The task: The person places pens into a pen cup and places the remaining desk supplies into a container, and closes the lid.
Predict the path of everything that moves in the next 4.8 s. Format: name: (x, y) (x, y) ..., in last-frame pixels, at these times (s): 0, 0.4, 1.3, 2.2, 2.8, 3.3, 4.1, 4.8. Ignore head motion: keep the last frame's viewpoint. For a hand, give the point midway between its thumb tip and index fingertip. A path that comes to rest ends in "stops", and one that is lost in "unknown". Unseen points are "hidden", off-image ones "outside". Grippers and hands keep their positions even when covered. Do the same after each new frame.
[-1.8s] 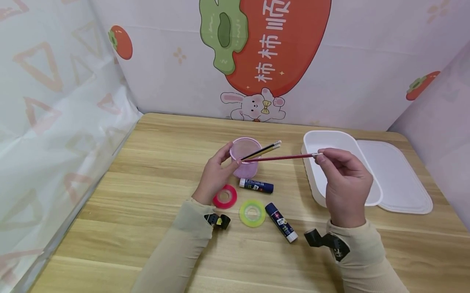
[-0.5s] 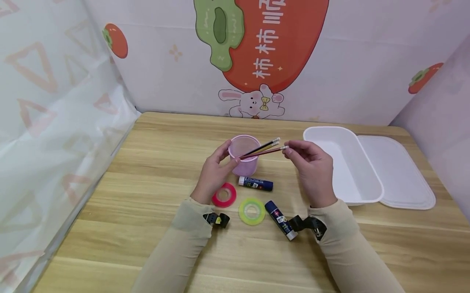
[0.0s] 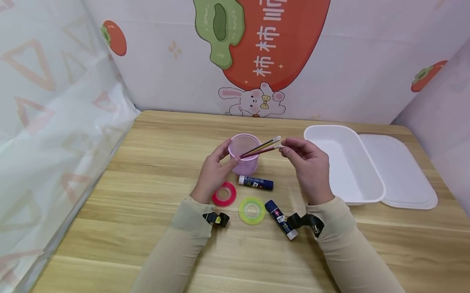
right hand: (285, 144) (287, 146) (299, 153) (326, 165) (356, 168) (372, 165) (372, 164) (365, 168)

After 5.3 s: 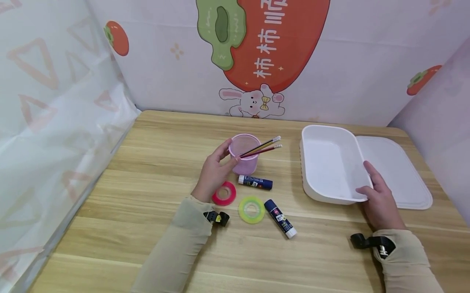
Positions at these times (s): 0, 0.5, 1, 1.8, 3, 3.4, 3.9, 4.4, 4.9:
left hand: (235, 148) (235, 147) (235, 148) (228, 166) (223, 189) stops

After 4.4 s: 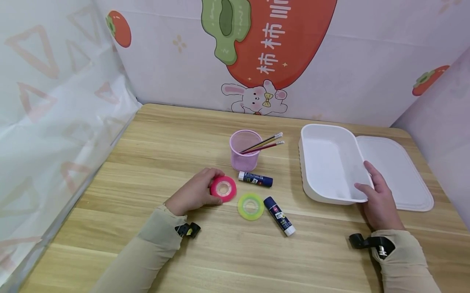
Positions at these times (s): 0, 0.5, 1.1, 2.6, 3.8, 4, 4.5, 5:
pink tape roll: (224, 189) (224, 187) (226, 188) (258, 186) (300, 182) (303, 180) (309, 182) (313, 185)
left hand: (223, 191) (223, 188) (223, 188) (251, 185) (294, 181) (295, 179) (303, 180) (307, 181)

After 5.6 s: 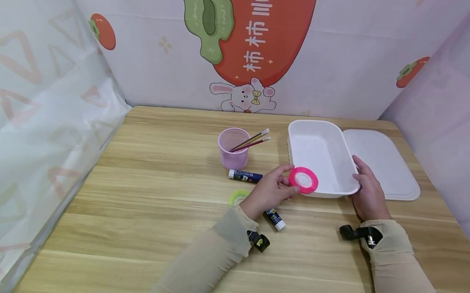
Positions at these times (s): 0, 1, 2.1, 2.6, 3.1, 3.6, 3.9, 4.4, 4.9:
left hand: (299, 178) (302, 178) (303, 180) (296, 179) (286, 179) (278, 183) (273, 187) (265, 191) (258, 196)

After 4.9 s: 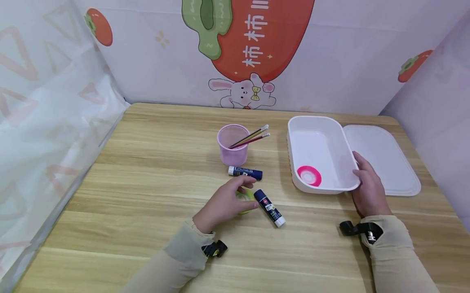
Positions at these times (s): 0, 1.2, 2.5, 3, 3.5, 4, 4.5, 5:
yellow-green tape roll: (243, 199) (242, 200) (241, 198) (242, 194) (247, 193) (255, 191) (263, 184) (280, 182)
left hand: (258, 193) (247, 197) (246, 199) (246, 193) (251, 192) (260, 191) (265, 183) (280, 182)

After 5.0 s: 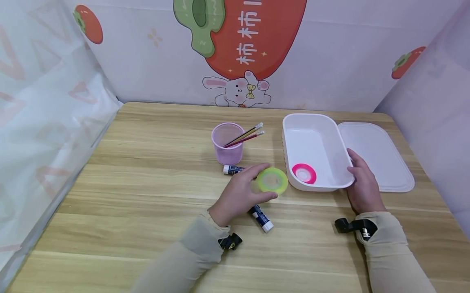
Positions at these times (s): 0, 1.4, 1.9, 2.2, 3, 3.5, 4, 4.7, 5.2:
yellow-green tape roll: (272, 181) (291, 179) (294, 177) (297, 177) (298, 176) (304, 178) stops
left hand: (275, 180) (290, 178) stops

